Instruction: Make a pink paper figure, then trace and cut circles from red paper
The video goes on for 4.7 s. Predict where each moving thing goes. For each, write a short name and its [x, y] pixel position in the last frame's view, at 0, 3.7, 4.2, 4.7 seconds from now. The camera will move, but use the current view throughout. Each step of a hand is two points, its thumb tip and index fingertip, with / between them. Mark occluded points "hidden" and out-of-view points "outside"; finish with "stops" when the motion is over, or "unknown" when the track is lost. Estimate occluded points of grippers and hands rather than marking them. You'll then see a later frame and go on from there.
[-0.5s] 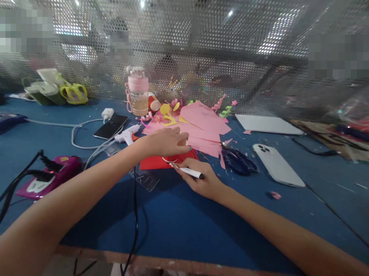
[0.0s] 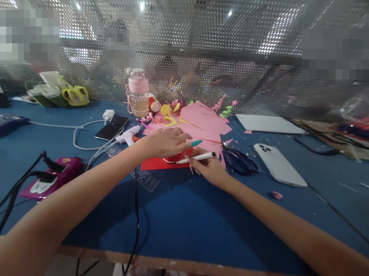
white marker pen: [197, 158] hidden [184, 128] [187, 136]
left hand: [184, 148]/[189, 145] [195, 150]/[198, 136] stops

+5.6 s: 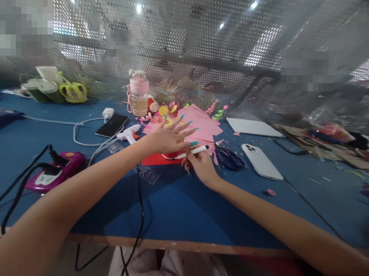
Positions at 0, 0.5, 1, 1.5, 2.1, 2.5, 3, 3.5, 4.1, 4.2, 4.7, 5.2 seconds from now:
white marker pen: [193, 152] [170, 183] [145, 165] [150, 168] [156, 171] [168, 177] [171, 177] [154, 165] [163, 174] [166, 175] [189, 176] [220, 151]
right hand: [184, 149]/[186, 156] [168, 179]/[161, 170] [151, 163]/[148, 156] [149, 160]/[148, 155] [156, 172]/[153, 164] [168, 176]/[163, 173] [168, 176]/[165, 170] [157, 164]/[152, 159] [164, 173]/[160, 170] [166, 174]/[162, 172] [185, 173]/[179, 171] [212, 151]/[204, 146]

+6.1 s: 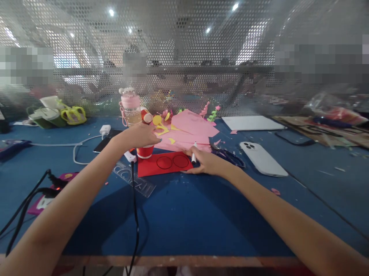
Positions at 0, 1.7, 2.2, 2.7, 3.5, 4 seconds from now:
white marker pen: [194, 154] [202, 156] [203, 153] [204, 152] [205, 153] [179, 173]
red paper sheet: [165, 163] [175, 159] stops
right hand: [185, 173]/[185, 157] [206, 164]/[188, 154] [194, 173]/[189, 152] [193, 169]/[190, 152] [198, 144]/[198, 154] [169, 173]/[170, 175]

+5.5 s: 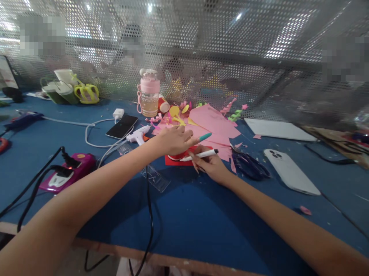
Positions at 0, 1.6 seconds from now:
white marker pen: [199, 156] [203, 139]
left hand: [188, 144]/[200, 138] [198, 144]/[200, 129]
right hand: [191, 156]/[196, 159] [190, 141]/[193, 144]

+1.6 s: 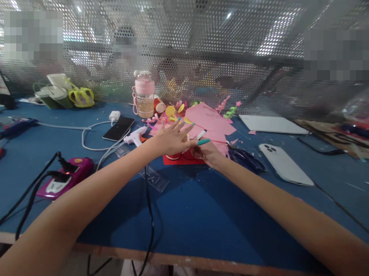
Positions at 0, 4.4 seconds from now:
right hand: [187, 140]/[190, 143] [183, 130]/[184, 137]

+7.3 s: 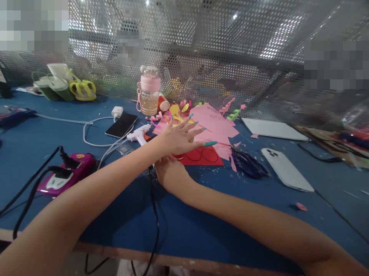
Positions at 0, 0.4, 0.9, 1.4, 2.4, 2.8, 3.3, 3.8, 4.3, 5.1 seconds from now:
white marker pen: [154, 165] [161, 168] [176, 176] [167, 169] [188, 177] [191, 193] [207, 183] [217, 153] [219, 151] [235, 141]
red paper cup: hidden [176, 152] [176, 152] [176, 152] [176, 152] [176, 153] [169, 136] [163, 120] stops
right hand: [160, 164]/[154, 155] [164, 169]/[159, 163] [176, 178]/[169, 172] [169, 172]/[161, 164] [187, 176]/[180, 171] [183, 188]/[180, 184] [199, 179]/[194, 177] [211, 153]/[206, 148] [213, 149]/[207, 147] [234, 136]/[224, 139]

